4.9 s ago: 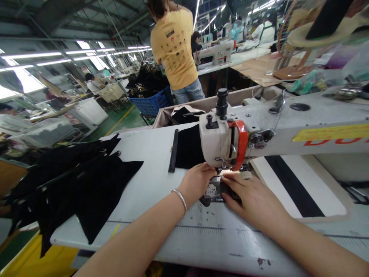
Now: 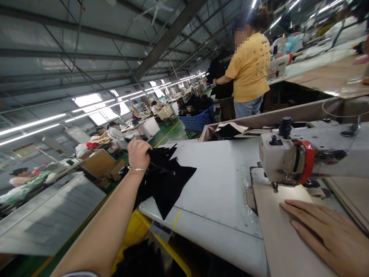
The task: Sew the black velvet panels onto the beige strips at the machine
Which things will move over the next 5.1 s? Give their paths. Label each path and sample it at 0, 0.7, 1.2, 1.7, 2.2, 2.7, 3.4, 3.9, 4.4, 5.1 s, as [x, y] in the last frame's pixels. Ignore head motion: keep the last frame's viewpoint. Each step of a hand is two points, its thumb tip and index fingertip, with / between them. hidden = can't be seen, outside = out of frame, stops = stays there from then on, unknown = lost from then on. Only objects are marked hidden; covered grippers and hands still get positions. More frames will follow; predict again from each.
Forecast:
black velvet panel with zipper: [151, 163] [228, 217] [226, 229] [280, 246] [278, 239] [279, 235] [261, 226] [270, 224] [257, 206] [251, 183]
beige strip panel: [285, 235] [279, 226] [291, 242] [332, 276] outside outside [315, 245] [323, 255] [311, 235] [300, 208]
left hand: [151, 150]/[154, 154] [236, 193]/[228, 185] [226, 178]/[228, 182] [269, 194]/[268, 194] [268, 191]/[269, 190] [273, 206]/[281, 200] outside outside/[315, 251] [298, 268]/[304, 251] [282, 238]/[295, 239]
right hand: [294, 229]/[282, 207] [289, 221]/[278, 201] [290, 220]/[279, 200] [292, 221]/[282, 199] [290, 221]/[282, 198] [291, 221]/[282, 199] outside unknown

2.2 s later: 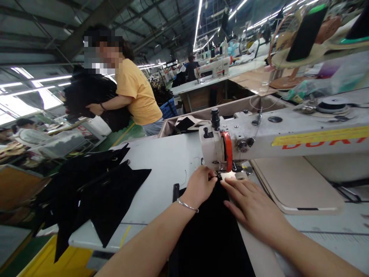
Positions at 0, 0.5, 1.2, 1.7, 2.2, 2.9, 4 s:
black velvet panel with zipper: [210, 237] [212, 233] [204, 221] [206, 222] [200, 202] [196, 179] [191, 154]
beige strip panel: [251, 242] [252, 243] [243, 220] [247, 228] [240, 213] [234, 190] [228, 177]
left hand: [214, 180]/[215, 178] [217, 193]/[223, 186] outside [235, 262]/[242, 227] [231, 249]/[236, 228] [222, 223]/[231, 220] [213, 179]/[220, 179]
right hand: [228, 204]/[223, 185] [229, 203]/[223, 185] outside/[245, 261] unknown

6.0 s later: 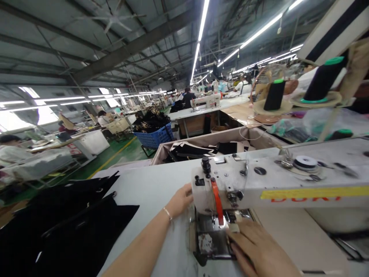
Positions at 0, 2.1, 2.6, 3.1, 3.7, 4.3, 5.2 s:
black velvet panel with zipper: [89, 235] [89, 235] [85, 245] [65, 242] outside outside outside
beige strip panel: [297, 239] outside outside outside outside outside outside
left hand: [199, 202]/[202, 194] [213, 249]/[226, 237] [133, 225]/[140, 212] [79, 222]/[83, 234] [178, 227]/[173, 227] [211, 230]/[213, 227] [212, 248]/[217, 233]
right hand: [244, 245]/[232, 229] outside unknown

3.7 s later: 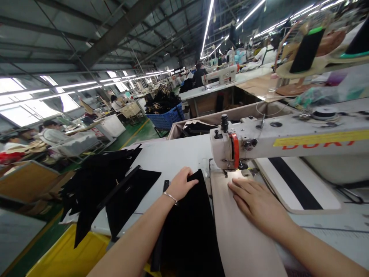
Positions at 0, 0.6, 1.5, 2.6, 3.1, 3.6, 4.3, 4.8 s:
black velvet panel with zipper: [189, 227] [216, 235] [217, 233] [211, 208] [208, 198] [207, 193] [204, 170] [201, 156]
beige strip panel: [242, 231] [259, 241] [258, 242] [252, 219] [248, 207] [247, 202] [241, 184] [236, 176]
left hand: [196, 179]/[192, 179] [224, 182]/[225, 181] [225, 192]/[229, 183] [233, 260]/[244, 238] [238, 238]/[243, 219] [233, 245]/[241, 243] [225, 202]/[233, 200] [222, 181]/[228, 182]

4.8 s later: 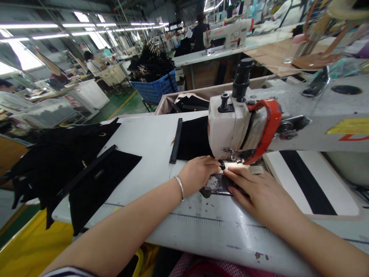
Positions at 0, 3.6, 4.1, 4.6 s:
beige strip panel: [308, 182] [243, 231] [239, 227] [231, 216]
left hand: [215, 171]/[222, 172] [228, 200]/[230, 184] [226, 192]/[230, 178] [130, 161]/[138, 156]

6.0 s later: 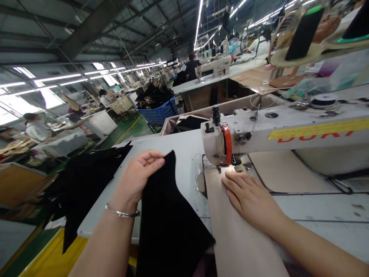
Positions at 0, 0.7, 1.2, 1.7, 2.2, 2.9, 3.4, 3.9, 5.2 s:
black velvet panel with zipper: [167, 223] [211, 219] [208, 220] [209, 221] [208, 220] [203, 210] [203, 203] [200, 188] [193, 152]
beige strip panel: [239, 227] [250, 233] [250, 235] [251, 238] [250, 236] [244, 211] [244, 216] [239, 199] [230, 173]
left hand: [169, 162]/[168, 159] [214, 175]/[215, 174] [215, 174]/[214, 174] [215, 176]/[217, 176] [215, 183]/[221, 178] outside/[238, 267] [231, 241]/[237, 216] [230, 243]/[236, 229] [218, 183]/[223, 180]
right hand: [230, 192]/[223, 181] [229, 192]/[222, 176] [225, 195]/[221, 176] [226, 196]/[222, 178] [226, 196]/[223, 178] outside/[246, 261] unknown

